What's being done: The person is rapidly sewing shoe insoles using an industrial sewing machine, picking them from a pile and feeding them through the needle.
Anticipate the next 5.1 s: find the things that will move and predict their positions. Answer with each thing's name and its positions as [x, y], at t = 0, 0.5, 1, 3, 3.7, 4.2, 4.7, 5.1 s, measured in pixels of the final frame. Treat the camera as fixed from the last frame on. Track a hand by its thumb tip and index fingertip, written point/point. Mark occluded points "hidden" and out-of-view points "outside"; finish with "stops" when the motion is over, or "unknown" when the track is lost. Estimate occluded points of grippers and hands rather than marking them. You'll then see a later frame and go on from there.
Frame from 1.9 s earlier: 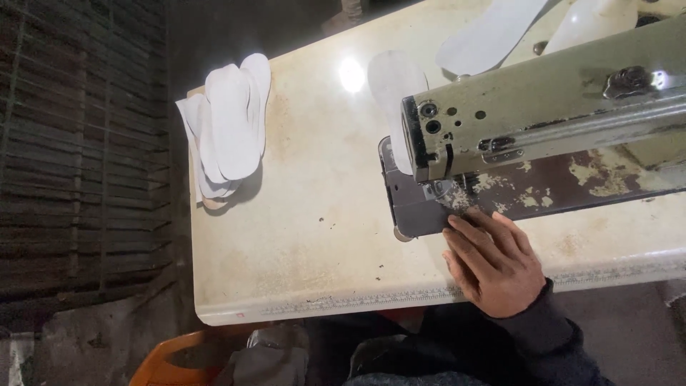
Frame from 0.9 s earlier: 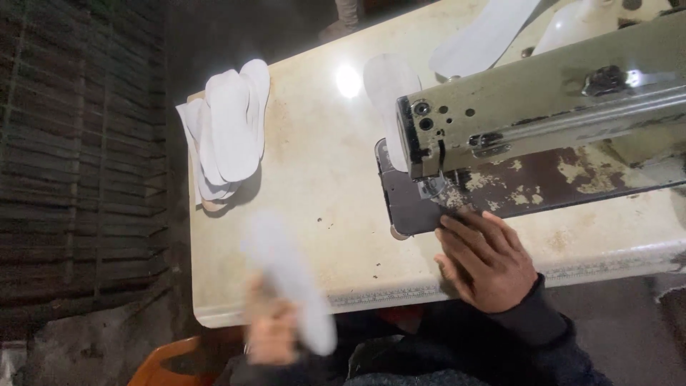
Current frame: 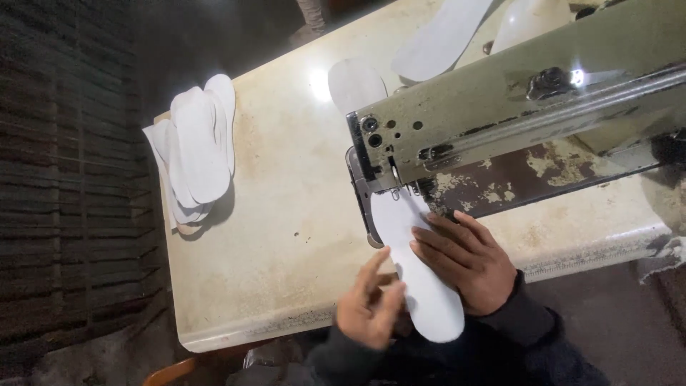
white insole: [357, 99] [357, 99] [343, 94] [195, 144] stops
white insole: [418, 265] [410, 245] [402, 230] [385, 167] [367, 93] stops
white insole: hidden hidden hidden hidden hidden [312, 302] [409, 274] [411, 258]
left hand: [397, 284]/[388, 250] [348, 169]/[335, 131] [322, 121]/[324, 122] unknown
right hand: [421, 283]/[415, 243] [416, 290]/[414, 243] [426, 281]/[413, 246] [423, 261]/[418, 228] [421, 263]/[416, 231] [418, 257]/[414, 228] [426, 257]/[414, 235] [425, 266]/[417, 241]

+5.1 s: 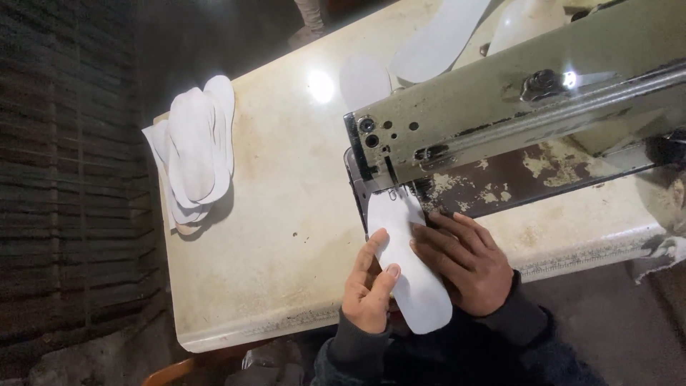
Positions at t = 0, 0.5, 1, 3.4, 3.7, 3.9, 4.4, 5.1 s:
white insole: [364, 96] [364, 96] [334, 101] [191, 147] stops
white insole: [407, 261] [410, 242] [402, 226] [329, 143] stops
white insole: hidden hidden hidden hidden hidden hidden [322, 303] [408, 270]
left hand: [393, 268]/[381, 236] [329, 150]/[320, 137] [309, 125]/[311, 128] unknown
right hand: [422, 269]/[414, 244] [411, 285]/[413, 242] [411, 279]/[399, 250] [417, 267]/[413, 234] [416, 267]/[412, 234] [415, 266]/[410, 234] [411, 269]/[409, 236] [420, 269]/[411, 244]

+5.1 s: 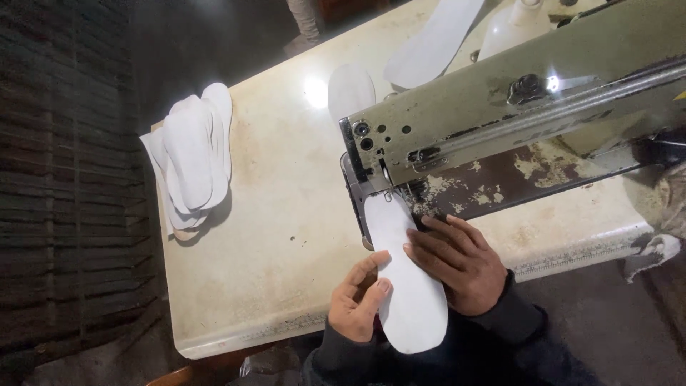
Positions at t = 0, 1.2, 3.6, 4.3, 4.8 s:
white insole: [350, 102] [316, 120] [197, 146] stops
white insole: [405, 272] [398, 225] [314, 142] stops
left hand: [384, 283]/[386, 259] [291, 151]/[294, 134] unknown
right hand: [417, 271]/[408, 246] [415, 279]/[400, 248] [409, 267]/[409, 224] stops

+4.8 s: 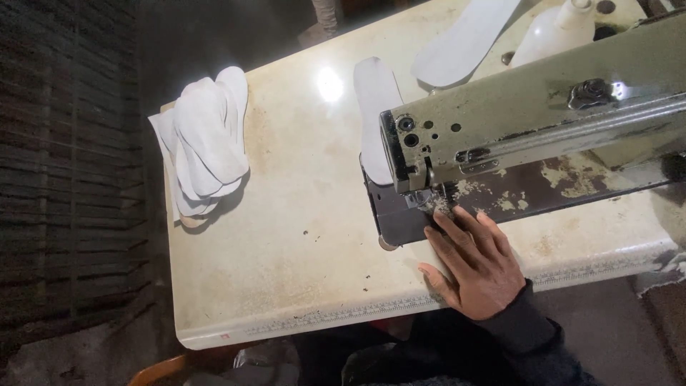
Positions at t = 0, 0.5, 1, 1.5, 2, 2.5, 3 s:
white insole: [374, 122] [374, 122] [374, 122] [374, 122] [359, 106] [287, 112] [155, 149]
white insole: hidden [257, 305] [426, 291] [423, 263] [418, 247] [406, 228] [407, 212]
right hand: [424, 268]/[427, 230] [423, 269]/[426, 230] [432, 272]/[426, 240] [429, 275]/[430, 243] [439, 269]/[431, 240] [432, 278]/[421, 250] [440, 272]/[429, 248]

